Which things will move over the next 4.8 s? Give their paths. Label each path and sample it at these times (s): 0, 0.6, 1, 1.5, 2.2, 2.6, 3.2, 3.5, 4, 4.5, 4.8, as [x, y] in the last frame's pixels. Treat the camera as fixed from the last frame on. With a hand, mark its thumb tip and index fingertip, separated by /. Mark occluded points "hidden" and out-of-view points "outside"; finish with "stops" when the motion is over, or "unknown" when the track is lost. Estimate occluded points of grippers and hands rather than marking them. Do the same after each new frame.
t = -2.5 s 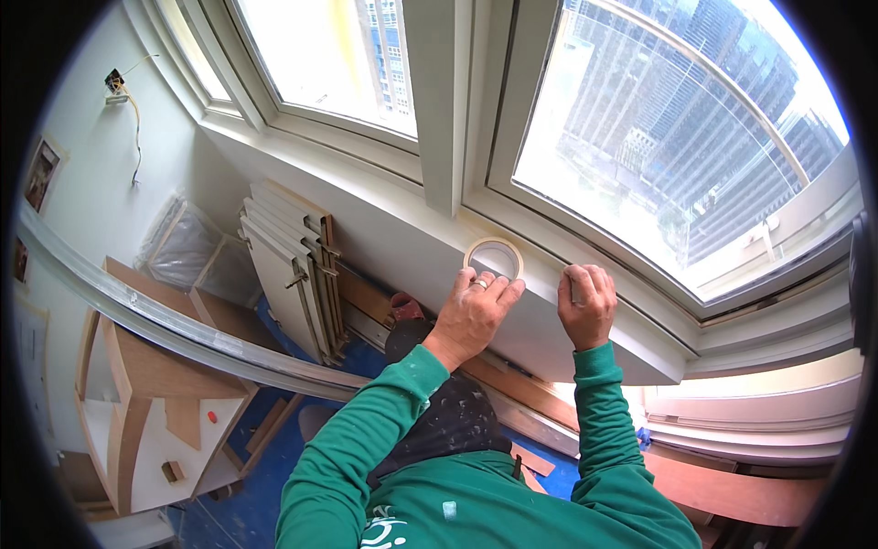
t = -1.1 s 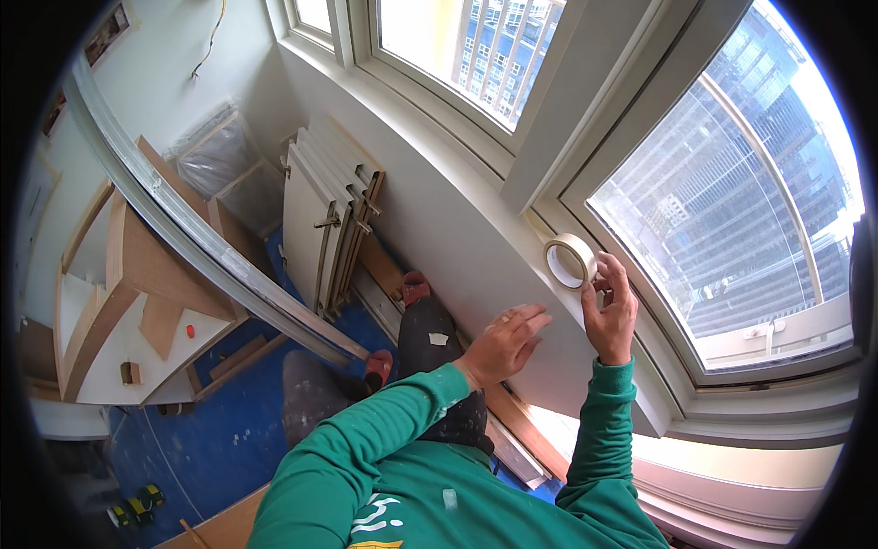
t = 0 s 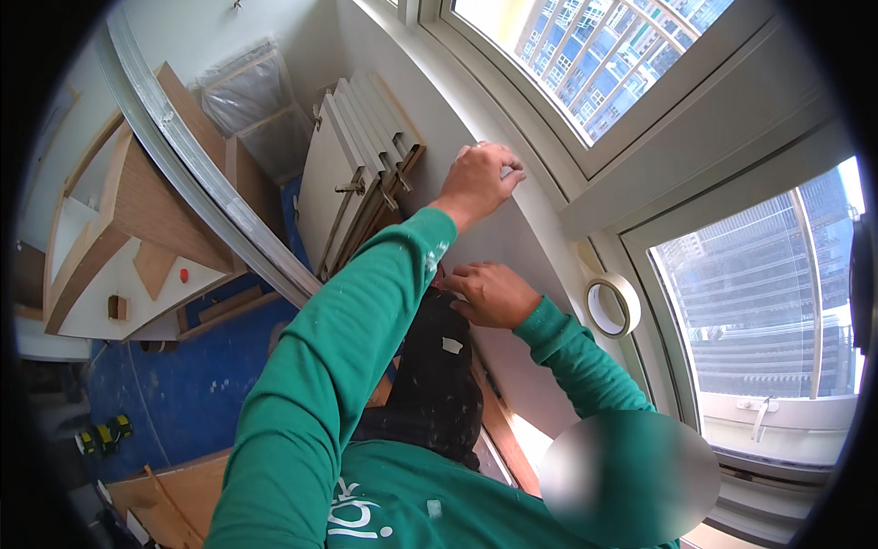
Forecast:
left hand: [521, 175]/[518, 168] [532, 173]/[525, 171] [531, 170]/[525, 171] [532, 172]/[524, 170] [531, 174]/[524, 168] [535, 180]/[523, 166] [527, 164]/[516, 152] [545, 174]/[539, 157] [356, 314]/[345, 311] [362, 376]/[365, 368] [364, 379]/[365, 374]
right hand: [463, 306]/[450, 287] [466, 302]/[458, 293] [468, 300]/[454, 290] [465, 300]/[459, 291] [464, 294]/[457, 289] [465, 296]/[458, 290] [466, 290]/[447, 283] [483, 293]/[472, 288] [476, 285]/[466, 262] [492, 279]/[483, 251] [493, 282]/[487, 253]

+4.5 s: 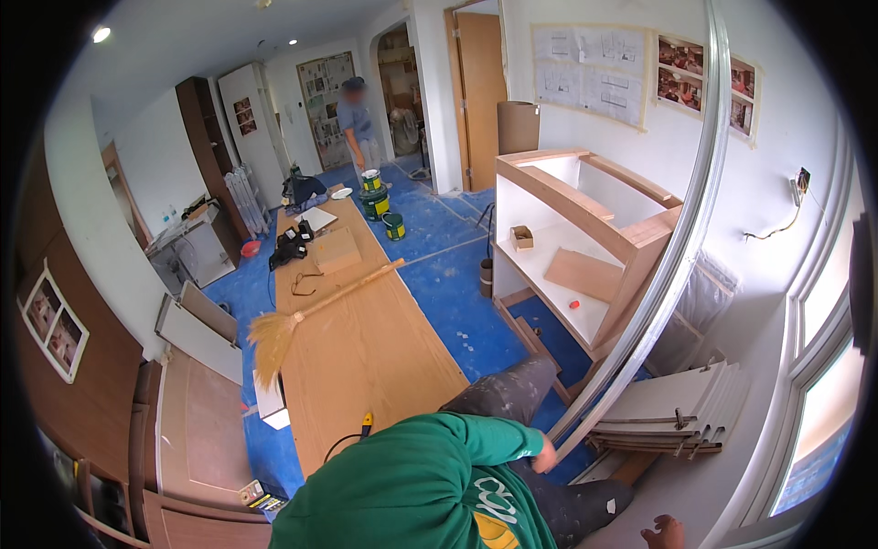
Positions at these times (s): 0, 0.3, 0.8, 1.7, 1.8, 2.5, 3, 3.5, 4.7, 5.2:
left hand: [532, 469]/[534, 470] [522, 471]/[522, 471] [518, 478]/[520, 477] [732, 472]/[757, 472] [764, 504]/[791, 499] [520, 475]/[522, 469] [525, 478]/[517, 473] [525, 478]/[517, 472] [666, 468]/[666, 464] [735, 492]/[735, 490]
right hand: [641, 533]/[657, 519] [640, 535]/[657, 521] [635, 538]/[650, 525] [618, 515]/[624, 512] [633, 498]/[644, 489] [630, 534]/[647, 519] [627, 538]/[643, 524] [629, 538]/[645, 524] [627, 528]/[637, 524] [635, 523]/[640, 516]

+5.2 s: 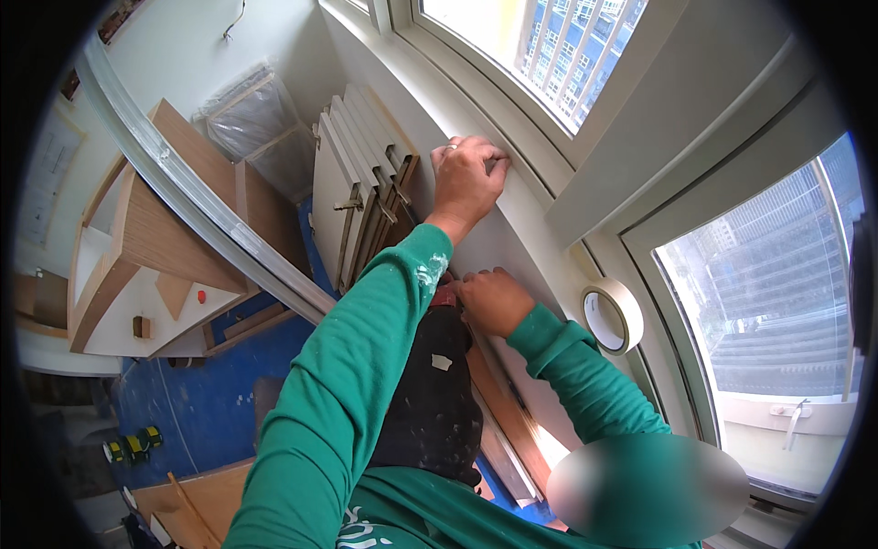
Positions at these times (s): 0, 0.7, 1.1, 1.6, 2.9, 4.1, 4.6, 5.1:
left hand: [506, 162]/[503, 160] [507, 158]/[504, 159] [511, 159]/[508, 161] [509, 159]/[507, 163] [518, 167]/[516, 169] [519, 161]/[515, 163] [420, 260]/[411, 259] [417, 378]/[409, 379]
right hand: [471, 313]/[464, 303] [471, 317]/[464, 299] [472, 314]/[462, 306] [471, 313]/[465, 306] [470, 312]/[464, 303] [479, 320]/[463, 307] [485, 316]/[479, 291] [494, 310]/[484, 283]

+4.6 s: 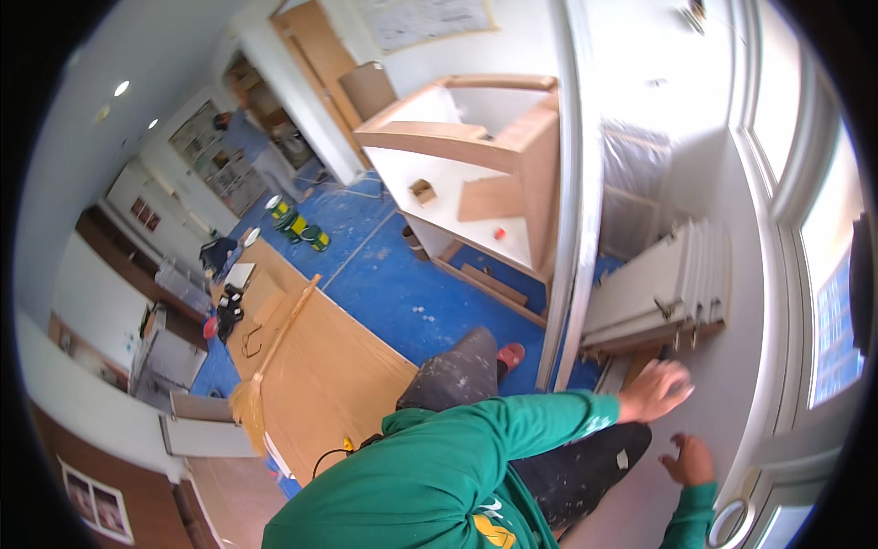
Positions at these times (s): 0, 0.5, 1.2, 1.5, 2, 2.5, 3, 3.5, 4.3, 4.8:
left hand: [686, 392]/[679, 386] [582, 452]/[572, 447] [579, 451]/[577, 442] [577, 448]/[576, 439] [695, 404]/[698, 400] [769, 385]/[767, 383] stops

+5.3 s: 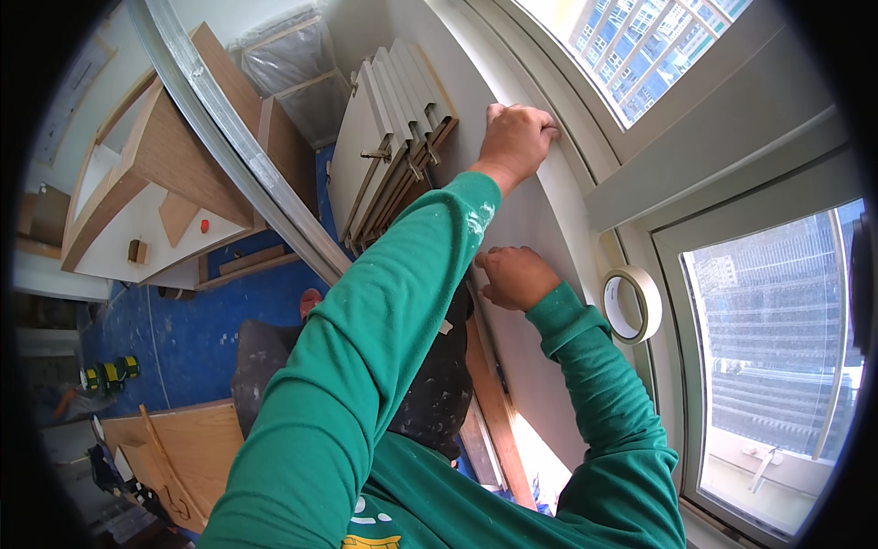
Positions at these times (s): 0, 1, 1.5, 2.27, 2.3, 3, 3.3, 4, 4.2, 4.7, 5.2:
left hand: [559, 132]/[555, 131] [561, 142]/[553, 138] [565, 150]/[557, 145] [566, 149]/[555, 146] [566, 150]/[555, 146] [562, 147]/[556, 141] [565, 152]/[556, 140] [561, 154]/[546, 146] [560, 155]/[545, 150] [559, 143]/[553, 133] [561, 148]/[556, 137]

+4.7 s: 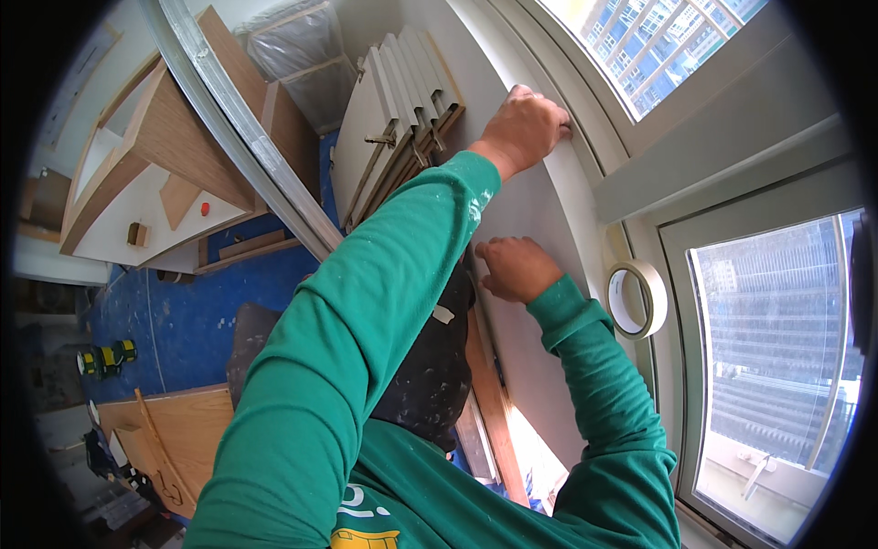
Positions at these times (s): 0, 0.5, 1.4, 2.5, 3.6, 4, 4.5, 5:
left hand: [569, 135]/[563, 124] [570, 139]/[565, 128] [569, 128]/[564, 127] [560, 155]/[564, 138] [567, 134]/[567, 137] [568, 131]/[566, 134] [568, 137]/[568, 137] [571, 127]/[569, 125]

